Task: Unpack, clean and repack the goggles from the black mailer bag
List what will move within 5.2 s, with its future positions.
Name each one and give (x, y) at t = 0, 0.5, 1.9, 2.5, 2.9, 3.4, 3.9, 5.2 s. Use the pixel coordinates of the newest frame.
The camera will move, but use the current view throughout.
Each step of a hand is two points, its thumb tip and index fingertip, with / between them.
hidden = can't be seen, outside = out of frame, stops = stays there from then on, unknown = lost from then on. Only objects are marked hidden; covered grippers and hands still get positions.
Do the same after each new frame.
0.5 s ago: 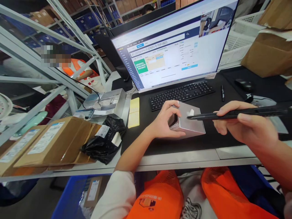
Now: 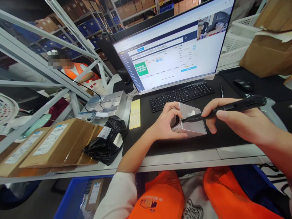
silver goggles box sleeve: (189, 121) (185, 120) (186, 122) (191, 127) (195, 126) (197, 129) (178, 132) (172, 136)
black utility knife: (226, 109) (233, 97) (223, 108) (198, 100) (249, 106) (235, 117) (224, 113) (208, 111)
silver inner box tray: hidden hidden hidden hidden hidden (224, 128) (213, 128) (191, 132)
left hand: (188, 138)/(182, 119) (185, 131)/(179, 114) (184, 133)/(181, 115) (195, 137)/(192, 110) (177, 139)/(181, 118) (175, 143)/(176, 125) (161, 147)/(158, 131) (161, 155)/(152, 130)
right hand: (212, 111)/(204, 117) (214, 99)/(210, 106) (215, 105)/(206, 112) (183, 109)/(191, 116) (222, 109)/(238, 118) (221, 121)/(240, 125) (211, 120)/(229, 122) (197, 144)/(181, 119)

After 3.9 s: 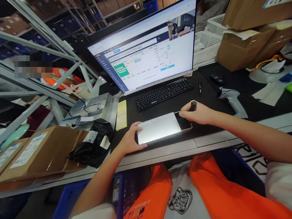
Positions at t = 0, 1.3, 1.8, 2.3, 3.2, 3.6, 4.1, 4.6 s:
silver goggles box sleeve: (159, 128) (153, 133) (141, 150) (31, 178) (109, 139) (118, 134) (113, 138) (106, 135)
black utility knife: (192, 108) (185, 105) stops
silver inner box tray: (182, 122) (168, 128) (172, 132) (199, 104) (185, 120) (184, 120) (184, 120) (179, 121)
black goggles case: (183, 122) hidden (177, 129) (204, 101) (187, 116) (186, 116) (186, 116) (180, 118)
left hand: (145, 144)/(140, 130) (144, 151)/(134, 129) (130, 169)/(119, 150) (27, 202)/outside (111, 145)/(98, 138) (95, 147)/(93, 137) (98, 149)/(95, 140) (122, 138)/(98, 137)
right hand: (180, 115)/(194, 115) (176, 137)/(160, 116) (183, 135)/(171, 124) (208, 109)/(205, 96) (197, 124)/(198, 103) (197, 124)/(196, 105) (197, 124)/(198, 104) (194, 128)/(197, 103)

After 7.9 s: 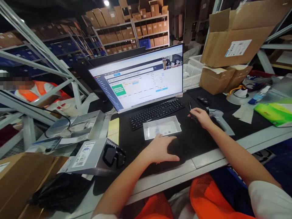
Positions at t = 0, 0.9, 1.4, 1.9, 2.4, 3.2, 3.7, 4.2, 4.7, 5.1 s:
black utility knife: (192, 114) (190, 106) (198, 106) (195, 109) (189, 114) stops
light grey cleaning cloth: (161, 129) (161, 129) (161, 129) (161, 129) (153, 136) (171, 117) (191, 123) (183, 124) stops
white paper cards: hidden hidden hidden hidden hidden hidden (164, 130) (166, 129) (160, 110) (153, 122)
left hand: (181, 161)/(178, 138) (179, 157)/(176, 137) (179, 156)/(175, 135) (184, 160)/(180, 138) (186, 167)/(185, 145) (187, 165)/(185, 143) (185, 162)/(182, 140) (184, 160)/(181, 139) (160, 127)/(159, 130) (145, 115)/(148, 124)
right hand: (189, 111)/(190, 113) (192, 110)/(192, 112) (197, 110)/(197, 108) (181, 119)/(179, 117) (156, 140)/(155, 140) (184, 107)/(181, 105) (187, 113)/(187, 111) (169, 126)/(166, 127) (160, 108)/(160, 105) (153, 118)/(153, 120)

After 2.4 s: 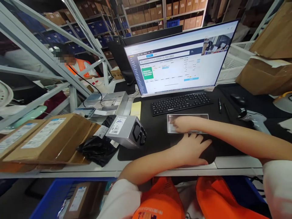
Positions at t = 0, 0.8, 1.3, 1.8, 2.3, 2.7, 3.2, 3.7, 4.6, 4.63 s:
light grey cleaning cloth: (174, 125) (204, 108) (220, 121) (217, 129) stops
white paper cards: hidden hidden (188, 121) (189, 120) (192, 99) (182, 110) (192, 109) (187, 113) (184, 106) (186, 107)
left hand: (208, 162)/(210, 141) (209, 161)/(210, 139) (208, 157)/(207, 135) (207, 155)/(206, 134) (187, 116)/(184, 119) (176, 101)/(175, 111) (185, 95)/(189, 106) (179, 95)/(179, 112) (184, 102)/(175, 91) (184, 103)/(174, 91)
right hand: (177, 129)/(175, 129) (223, 100)/(220, 97) (216, 109)/(216, 106) (193, 118)/(188, 119) (193, 97)/(191, 93) (182, 106)/(180, 109) (199, 96)/(196, 108) (187, 116)/(189, 121) (197, 105)/(189, 97) (197, 105)/(190, 94)

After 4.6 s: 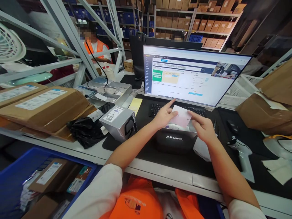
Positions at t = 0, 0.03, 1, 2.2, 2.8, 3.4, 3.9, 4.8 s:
white paper cards: (181, 117) (182, 118) (181, 125) (187, 129) (188, 130) (190, 127) (190, 128) (188, 130)
left hand: (181, 113)/(177, 100) (181, 114)/(176, 100) (181, 119)/(179, 125) (188, 124)/(186, 126) (189, 126)/(188, 128) (189, 123)/(186, 128) (188, 125)/(187, 126) (189, 126)/(191, 120)
right hand: (192, 120)/(187, 110) (192, 119)/(189, 107) (183, 123)/(191, 129) (190, 125)/(184, 123) (190, 126)/(185, 122) (192, 127)/(186, 124) (191, 126)/(187, 126) (189, 126)/(184, 127)

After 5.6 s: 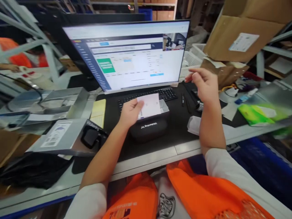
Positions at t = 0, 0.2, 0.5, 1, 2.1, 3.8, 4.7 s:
black goggles case: (149, 129) (149, 129) (149, 129) (149, 129) (149, 129) (170, 127) (170, 131)
light grey cleaning cloth: (196, 126) (196, 126) (196, 126) (200, 127) (183, 143) (198, 138) (189, 135)
white paper cards: (148, 106) (155, 111) (150, 107) (148, 109) (148, 95) (157, 112) (153, 114)
small thin paper slip: (186, 78) (216, 63) (245, 67) hidden hidden hidden hidden
left hand: (146, 101)/(145, 107) (150, 104)/(150, 108) (147, 101)/(147, 100) (145, 107)/(146, 99) (151, 110)/(151, 95) (157, 112)/(153, 117) (179, 125)/(181, 122)
right hand: (192, 76)/(187, 73) (231, 60)/(217, 63) (263, 58)/(251, 59) (196, 126)/(196, 118) (171, 132)/(179, 136) (185, 125)/(191, 131) (177, 122)/(179, 128)

